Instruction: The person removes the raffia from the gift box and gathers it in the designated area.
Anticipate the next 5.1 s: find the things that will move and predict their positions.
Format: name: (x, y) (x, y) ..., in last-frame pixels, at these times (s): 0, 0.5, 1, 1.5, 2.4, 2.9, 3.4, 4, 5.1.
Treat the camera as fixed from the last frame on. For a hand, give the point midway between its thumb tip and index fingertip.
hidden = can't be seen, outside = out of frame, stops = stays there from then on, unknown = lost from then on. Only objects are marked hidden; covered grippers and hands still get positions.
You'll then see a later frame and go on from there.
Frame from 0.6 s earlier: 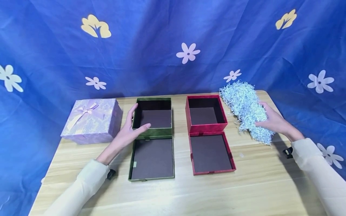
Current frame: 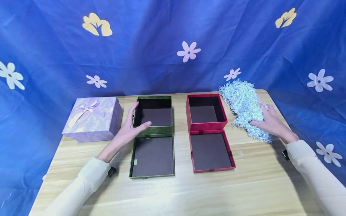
left hand: (133, 112) (132, 112) (129, 112) (120, 111) (89, 113) (54, 113) (42, 112) (52, 115) unknown
right hand: (247, 112) (250, 110) (257, 111) (257, 109) (214, 105) (178, 104) (140, 105) (109, 108) (101, 112)

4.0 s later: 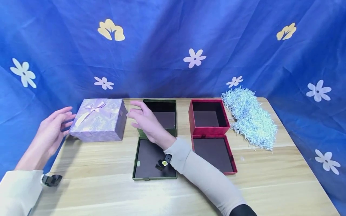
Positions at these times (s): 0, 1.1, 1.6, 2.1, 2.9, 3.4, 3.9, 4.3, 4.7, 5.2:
purple gift box lid with bow: (97, 116) (97, 116) (96, 115) (94, 113) (87, 114) (82, 119) (73, 124) (59, 134) (54, 152) (71, 164)
right hand: (117, 108) (108, 112) (108, 111) (107, 109) (102, 114) (96, 123) (96, 125) (92, 135) (87, 143) (86, 161)

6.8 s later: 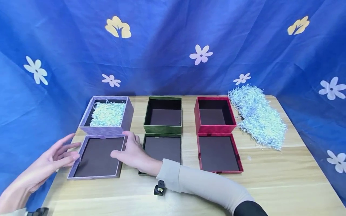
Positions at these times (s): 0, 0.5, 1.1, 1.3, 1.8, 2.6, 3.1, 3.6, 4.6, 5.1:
light blue raffia bunch: (108, 114) (108, 114) (108, 114) (108, 114) (99, 113) (99, 115) (99, 116) (94, 113) (93, 101) (109, 92)
left hand: (63, 144) (68, 121) (80, 116) stops
right hand: (107, 143) (103, 117) (92, 107) (90, 106) (86, 114) (92, 115) (90, 113) (86, 108) (90, 82) (112, 71)

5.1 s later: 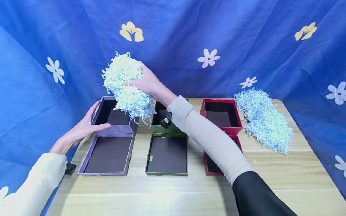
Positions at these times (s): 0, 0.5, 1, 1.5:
light blue raffia bunch: (127, 86) (159, 86) (199, 87) (245, 96)
right hand: (124, 71) (155, 70) (192, 73) (237, 82)

